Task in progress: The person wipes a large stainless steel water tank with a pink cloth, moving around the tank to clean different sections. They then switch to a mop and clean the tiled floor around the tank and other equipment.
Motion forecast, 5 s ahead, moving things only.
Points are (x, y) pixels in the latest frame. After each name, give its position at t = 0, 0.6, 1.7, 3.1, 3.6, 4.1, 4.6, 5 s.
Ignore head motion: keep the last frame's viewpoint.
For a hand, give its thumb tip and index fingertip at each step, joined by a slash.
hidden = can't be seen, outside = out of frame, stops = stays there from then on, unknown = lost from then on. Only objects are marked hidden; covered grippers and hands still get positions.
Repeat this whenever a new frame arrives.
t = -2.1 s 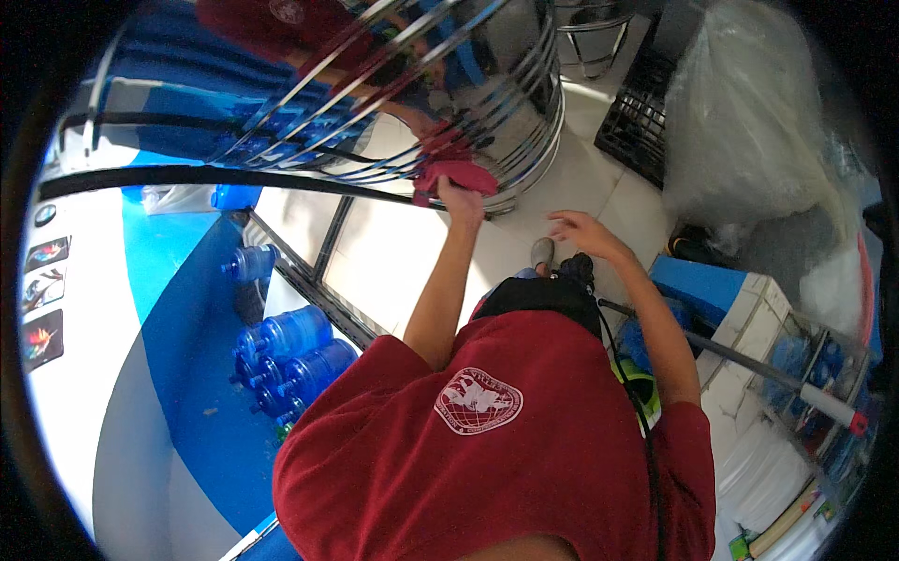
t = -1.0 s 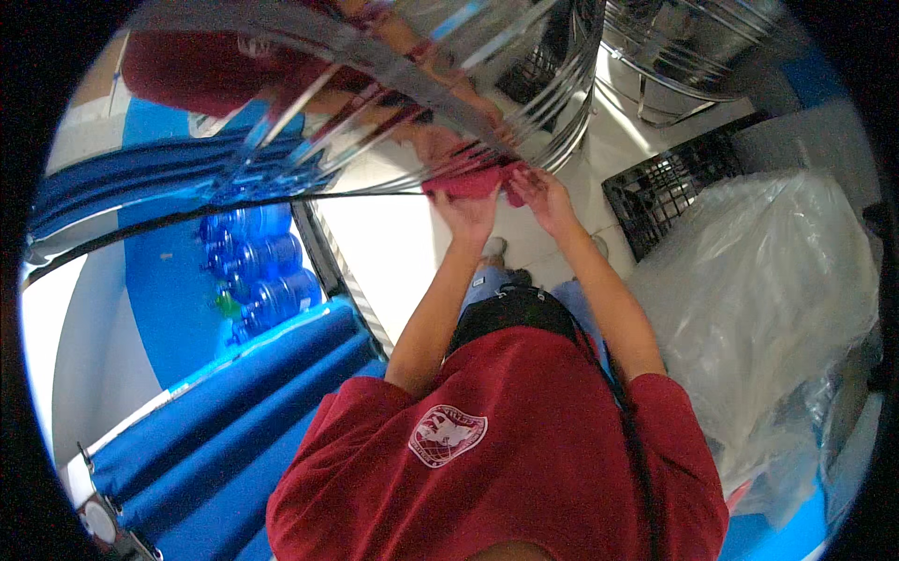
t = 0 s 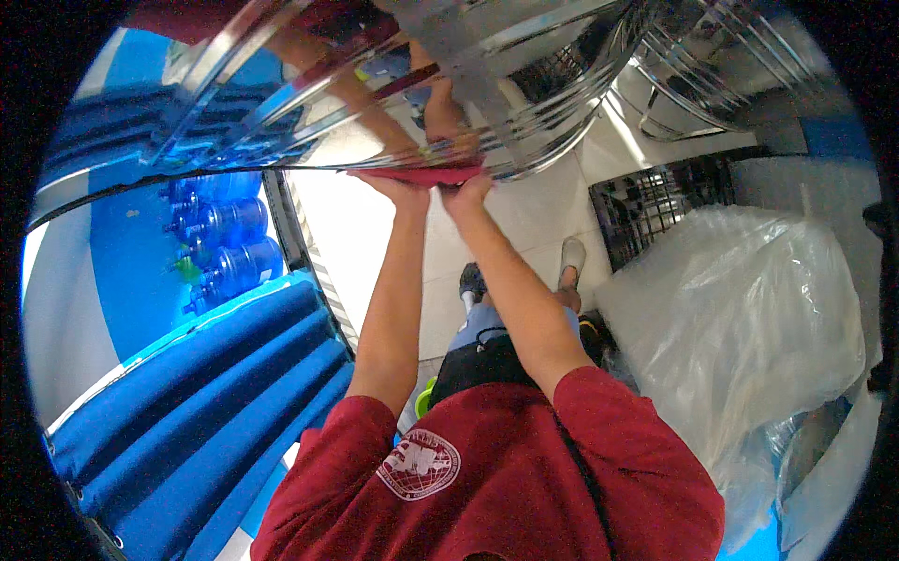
pink cloth: (421, 175) (544, 146) (529, 161) (468, 145) (576, 82) (492, 111) (459, 82) (412, 2)
left hand: (347, 176)/(385, 136) (457, 152)/(484, 111) (466, 161)/(484, 137) (459, 124)/(454, 108) (670, 99)/(603, 80) (469, 134)/(440, 122) (427, 171)/(387, 121) (418, 63)/(341, 25)
right hand: (483, 149)/(462, 133) (546, 133)/(540, 128) (560, 142)/(535, 129) (532, 126)/(520, 101) (585, 130)/(598, 93) (467, 162)/(467, 114) (453, 137)/(447, 89) (393, 36)/outside

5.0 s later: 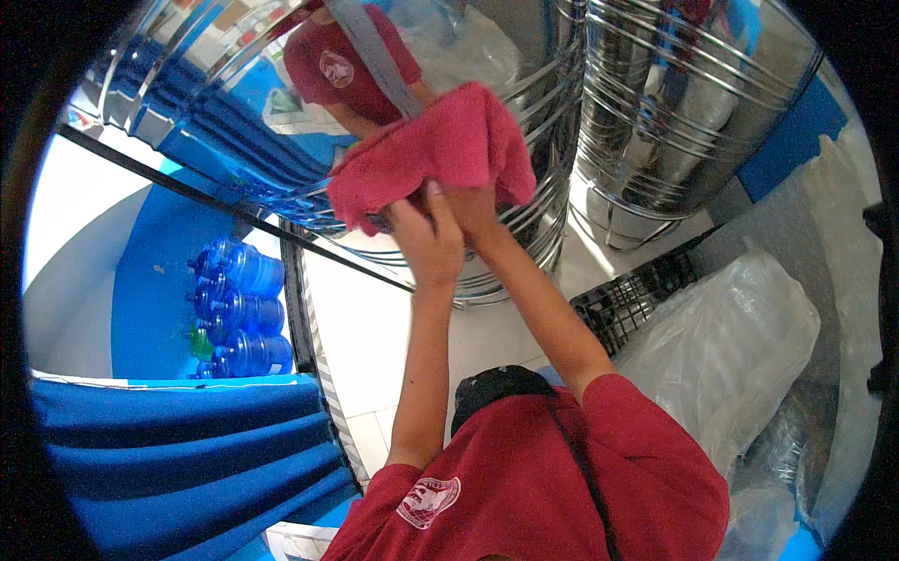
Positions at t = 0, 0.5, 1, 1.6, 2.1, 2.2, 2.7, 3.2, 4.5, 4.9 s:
pink cloth: (435, 154) (533, 85) (534, 55) (490, 57) (408, 118) (436, 66) (503, 33) (460, 96) (483, 255) (465, 240)
left hand: (438, 183)/(406, 161) (583, 138)/(543, 100) (586, 120)/(534, 79) (561, 96)/(497, 68) (461, 143)/(401, 129) (515, 116)/(458, 79) (536, 126)/(512, 93) (498, 148)/(469, 122) (467, 279)/(463, 264) (453, 250)/(447, 242)
right hand: (425, 171)/(434, 136) (522, 138)/(523, 124) (495, 116)/(494, 109) (449, 137)/(439, 118) (376, 143)/(348, 111) (409, 102)/(384, 69) (463, 61)/(454, 31) (426, 135)/(427, 92) (489, 268)/(487, 244) (459, 238)/(463, 230)

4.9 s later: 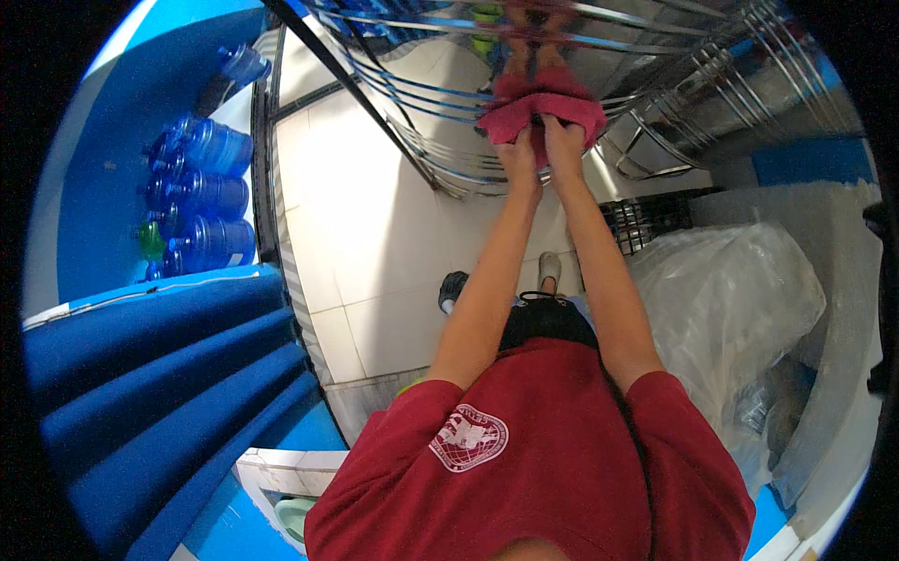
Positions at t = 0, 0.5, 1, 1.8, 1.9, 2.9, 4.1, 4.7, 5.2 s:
pink cloth: (542, 114) (445, 126) (545, 157) (610, 100) (610, 97) (630, 65) (619, 86) (599, 139) (598, 114)
left hand: (527, 120)/(513, 111) (420, 118)/(444, 117) (547, 138)/(555, 139) (604, 125)/(601, 111) (612, 121)/(609, 108) (450, 246)/(457, 246) (585, 116)/(594, 116) (573, 147)/(595, 151) (519, 105)/(537, 99)
right hand: (541, 108)/(543, 103) (439, 124)/(430, 129) (559, 139)/(554, 141) (599, 94)/(597, 91) (605, 88)/(600, 85) (628, 40)/(614, 34) (633, 77)/(615, 69) (582, 165)/(589, 133) (631, 126)/(644, 85)

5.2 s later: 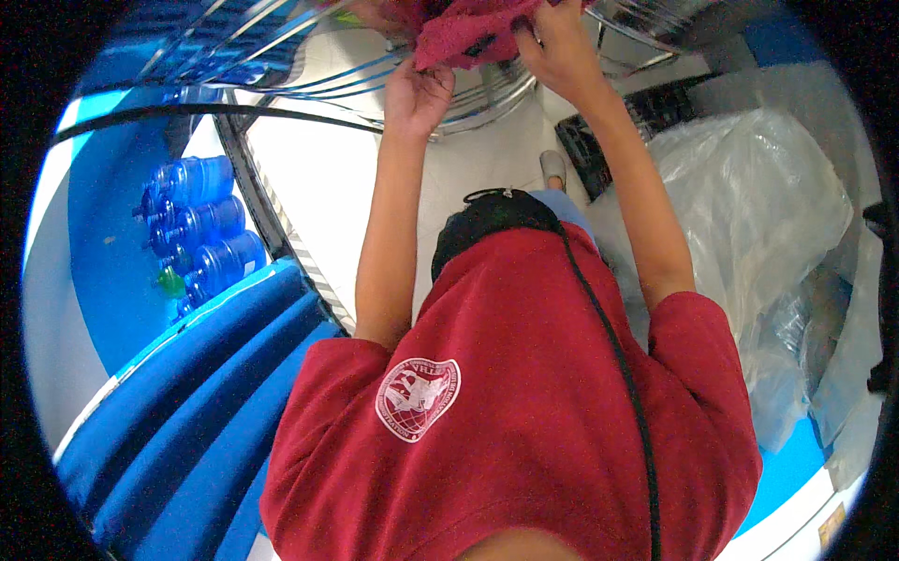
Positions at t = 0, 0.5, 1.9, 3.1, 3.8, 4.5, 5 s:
pink cloth: (485, 28) outside hidden hidden hidden hidden hidden
left hand: (406, 52)/(424, 37) (299, 32)/(247, 37) unknown
right hand: (518, 27)/outside outside unknown

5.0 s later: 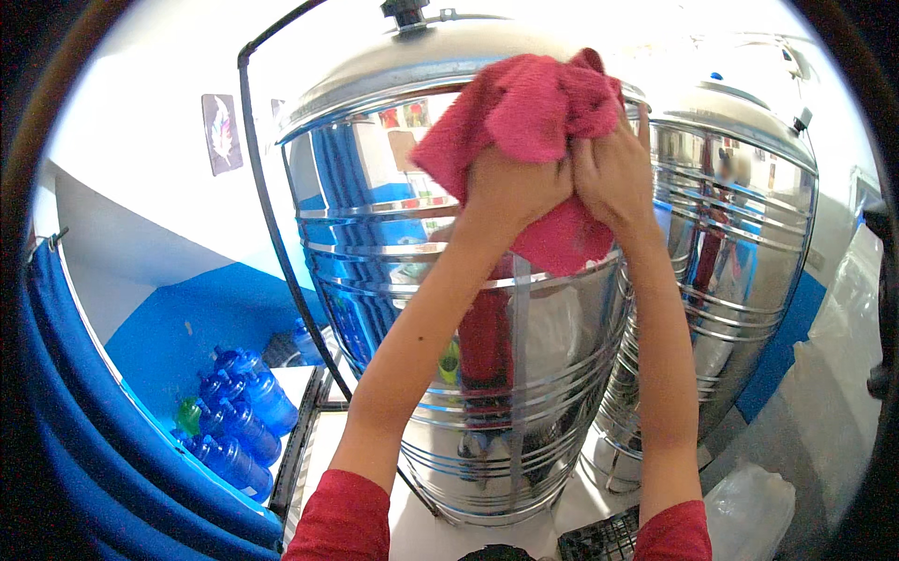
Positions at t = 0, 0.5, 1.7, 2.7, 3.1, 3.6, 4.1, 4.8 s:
pink cloth: (531, 140) (379, 160) (605, 133) (627, 148) (621, 149) (440, 359) (512, 238) (483, 345)
left hand: (576, 149)/(556, 85) (402, 158)/(368, 114) (629, 115)/(627, 96) (664, 131)/(645, 102) (654, 162)/(649, 127) (454, 382)/(437, 360) (508, 273)/(504, 244) (486, 372)/(476, 356)
right hand: (573, 129)/(574, 91) (378, 162)/(388, 110) (641, 120)/(638, 115) (643, 122)/(641, 120) (611, 167)/(624, 151) (470, 384)/(455, 348) (540, 252)/(548, 208) (507, 361)/(508, 320)

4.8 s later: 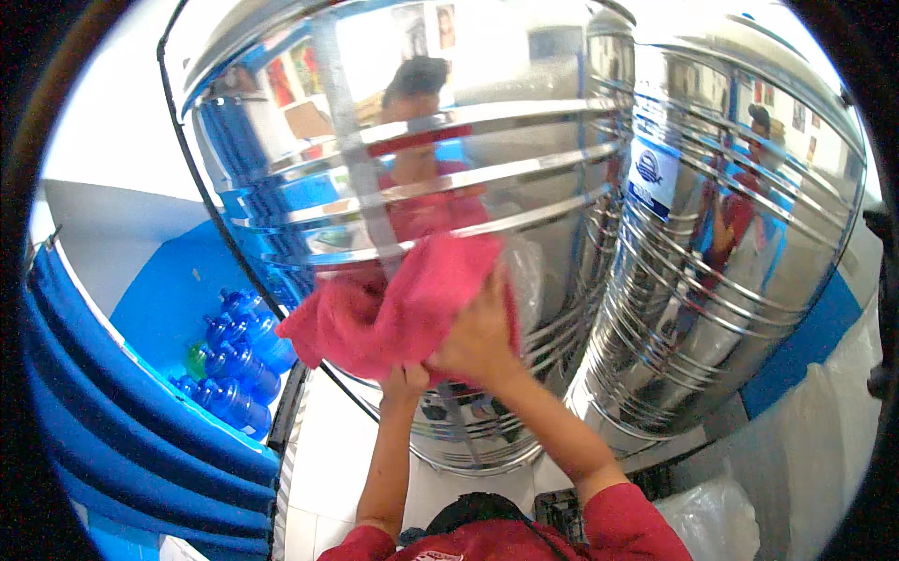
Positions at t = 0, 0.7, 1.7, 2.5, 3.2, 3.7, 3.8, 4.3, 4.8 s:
pink cloth: (405, 309) (532, 291) (511, 105) (371, 293) (387, 385) (322, 359) (305, 372) (297, 286) (284, 239)
left hand: (414, 337)/(405, 318) (539, 322)/(521, 284) (540, 145)/(522, 57) (398, 344)/(376, 317) (385, 427)/(385, 410) (316, 386)/(319, 372) (305, 381)/(309, 367) (279, 333)/(281, 320) (279, 259)/(283, 241)
right hand: (424, 332)/(425, 285) (527, 283)/(551, 247) (506, 118)/(529, 55) (346, 330)/(335, 280) (400, 381)/(396, 365) (312, 363)/(315, 346) (289, 367)/(290, 350) (289, 291)/(288, 272) (295, 228)/(282, 204)

